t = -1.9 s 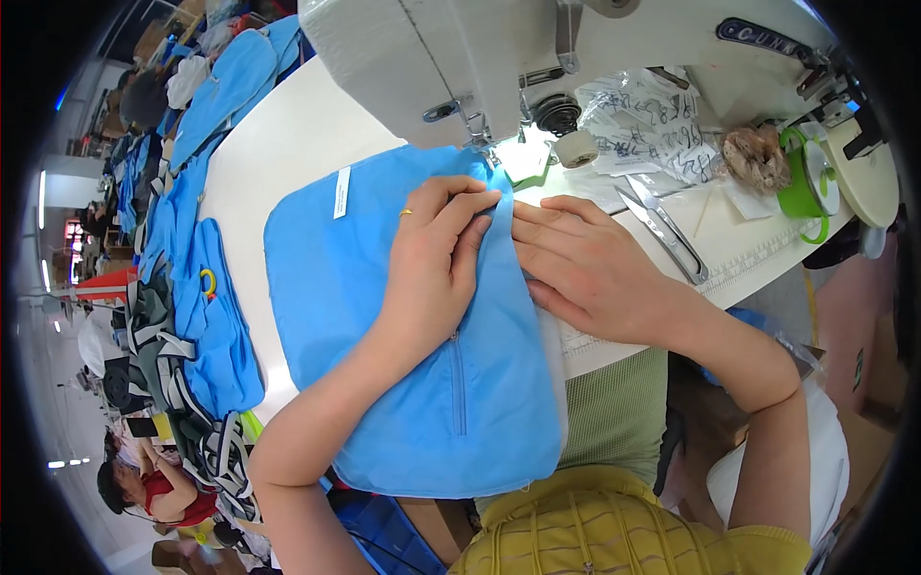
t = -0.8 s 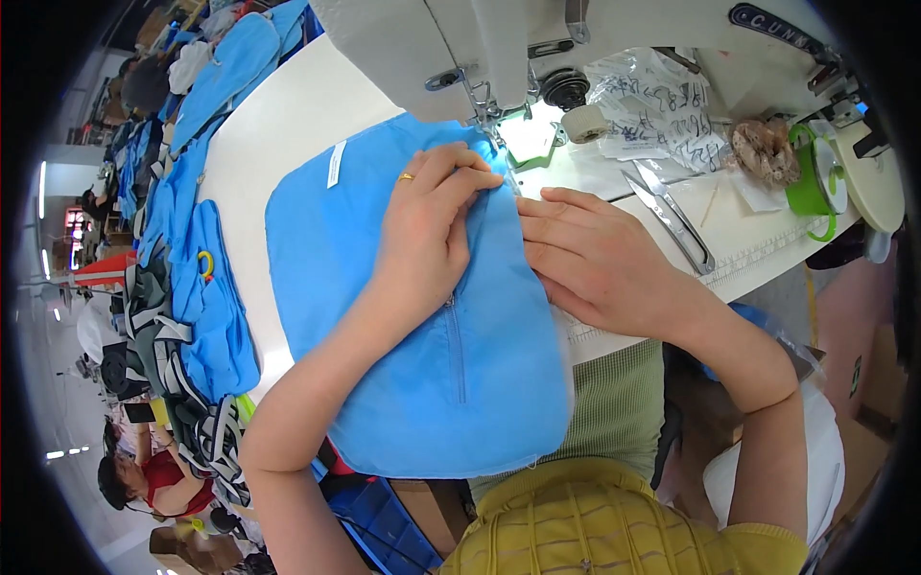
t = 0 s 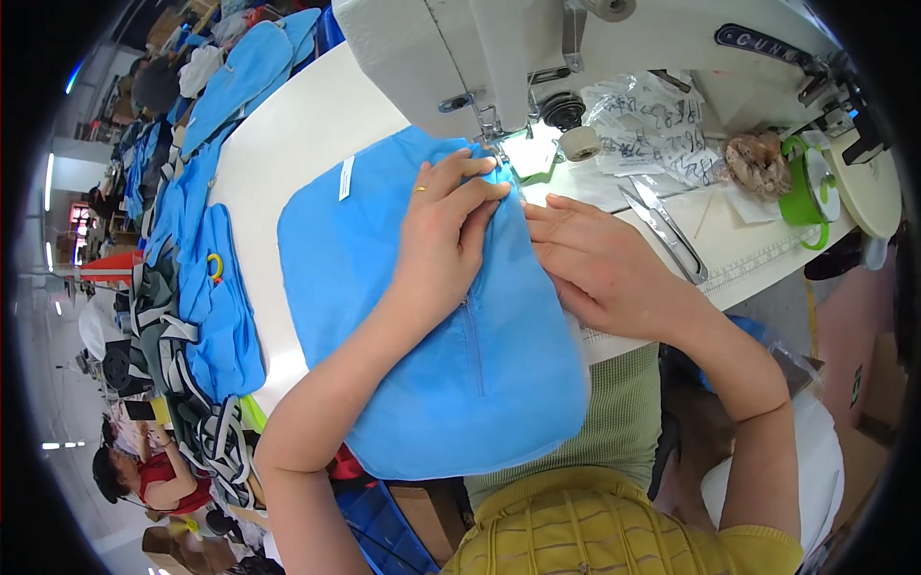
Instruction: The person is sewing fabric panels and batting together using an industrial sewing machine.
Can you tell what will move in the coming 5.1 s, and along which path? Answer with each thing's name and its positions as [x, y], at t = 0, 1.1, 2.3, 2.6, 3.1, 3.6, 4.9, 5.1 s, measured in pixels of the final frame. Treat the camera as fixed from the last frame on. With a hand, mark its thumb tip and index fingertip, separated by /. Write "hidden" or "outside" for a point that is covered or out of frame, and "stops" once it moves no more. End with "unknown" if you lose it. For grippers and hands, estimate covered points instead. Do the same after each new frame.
blue zippered fabric panel with batting: [427, 295] [412, 273] [401, 247] [408, 242] [395, 247] [398, 243] [395, 230] [392, 232]
left hand: [484, 204]/[499, 187] [479, 205]/[508, 186] [490, 215]/[512, 186] [499, 247]/[523, 217] [488, 252]/[506, 215] [503, 255]/[520, 218] [498, 241]/[514, 221] [499, 246]/[515, 222]
right hand: [548, 278]/[524, 249] [546, 304]/[521, 271] [557, 294]/[533, 267] [556, 320]/[543, 297] [545, 303]/[530, 278] [548, 314]/[541, 299] [547, 286]/[537, 268] [546, 287]/[540, 271]

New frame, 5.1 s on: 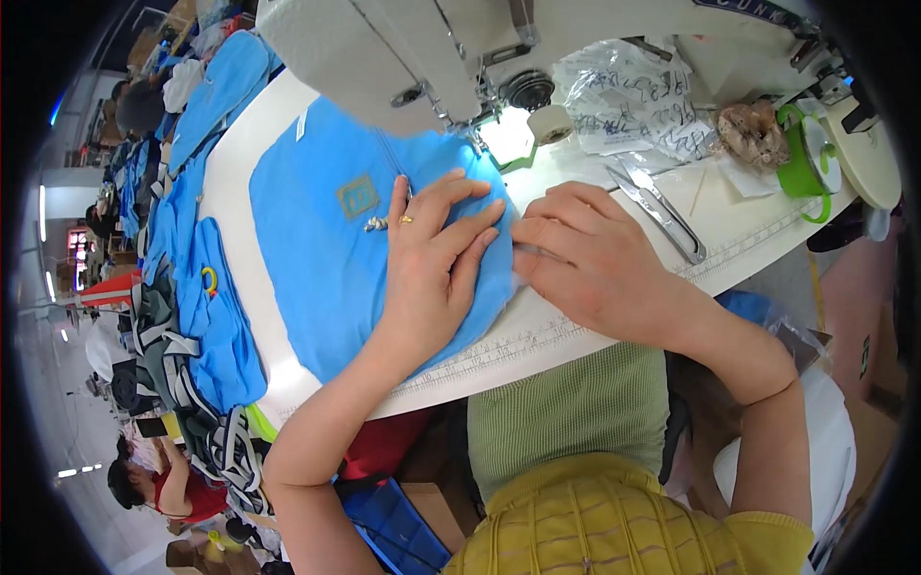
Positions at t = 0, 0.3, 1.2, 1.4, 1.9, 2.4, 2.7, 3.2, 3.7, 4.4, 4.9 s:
blue zippered fabric panel with batting: [374, 231] [375, 223] [362, 189] [362, 188] [361, 193] [362, 170] [361, 171] stops
left hand: [484, 236]/[499, 210] [490, 247]/[508, 212] [473, 209]/[480, 194] [466, 213]/[482, 193] [487, 223]/[502, 194] [479, 212]/[476, 191] [487, 227]/[470, 214] [471, 217]/[466, 214] [473, 211]/[465, 210] [474, 213]/[486, 194] [474, 211]/[486, 190]
right hand: [535, 275]/[526, 260] [546, 274]/[531, 253] [534, 239]/[514, 221] [533, 248]/[508, 232] [547, 241]/[522, 228] [547, 230]/[515, 207] [546, 228]/[532, 218] [538, 221]/[522, 206] [519, 232]/[503, 207] [528, 236]/[508, 219] [530, 235]/[514, 219]

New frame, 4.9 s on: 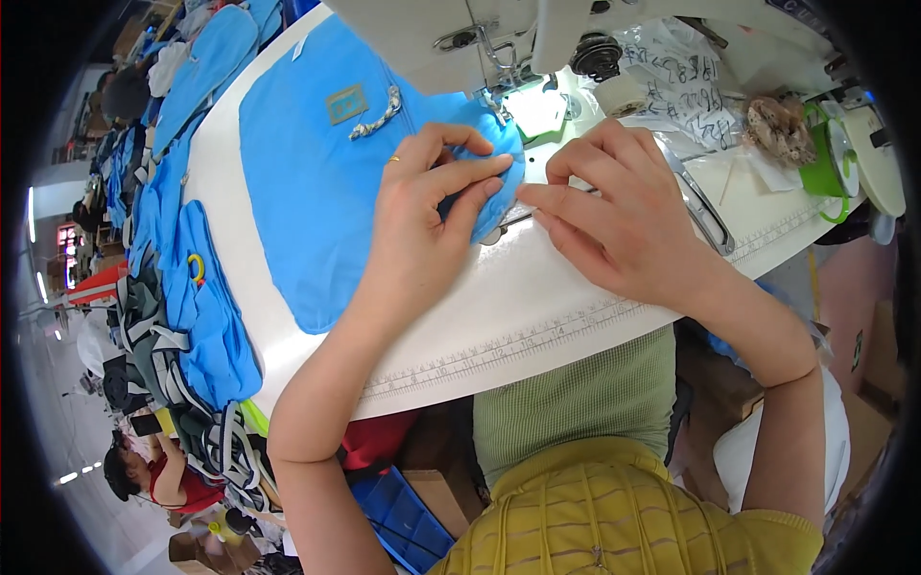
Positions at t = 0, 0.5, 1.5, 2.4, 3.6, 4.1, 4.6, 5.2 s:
left hand: [490, 189]/[504, 166] [490, 191]/[502, 170] [495, 202]/[508, 184] [465, 174]/[481, 161] [494, 191]/[503, 162] [492, 185]/[514, 159] [482, 169]/[489, 148] [483, 179]/[491, 157]
right hand: [554, 217]/[538, 200] [554, 218]/[540, 198] [560, 230]/[552, 214] [555, 188]/[535, 162] [558, 199]/[532, 156] [568, 204]/[555, 177] [553, 199]/[528, 166] [557, 184]/[533, 160]

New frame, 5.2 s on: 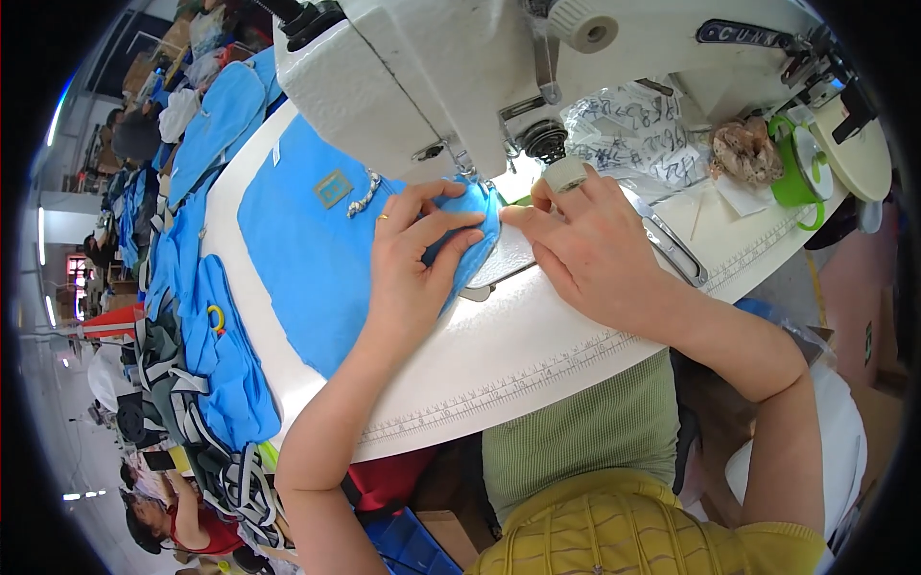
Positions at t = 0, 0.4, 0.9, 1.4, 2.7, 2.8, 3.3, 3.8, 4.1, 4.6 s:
blue zippered fabric panel with batting: [350, 220] [351, 220] [347, 221] [351, 255] [394, 315] [397, 311] [398, 300] [394, 365] [391, 360] [402, 354]
left hand: [474, 240]/[481, 219] [482, 244]/[493, 218] [476, 233]/[493, 211] [474, 237]/[484, 209] [480, 230]/[484, 207] [475, 223]/[476, 203] [467, 207]/[467, 189] [488, 309]/[485, 268] [392, 282]/[362, 229] [265, 292]/[263, 285]
right hand: [540, 240]/[516, 221] [541, 249]/[513, 217] [545, 254]/[531, 231] [545, 254]/[531, 232] [542, 276]/[521, 256] [544, 272]/[520, 250] [548, 272]/[520, 250] [531, 302]/[498, 269] [545, 294]/[504, 253] [554, 263]/[511, 228]

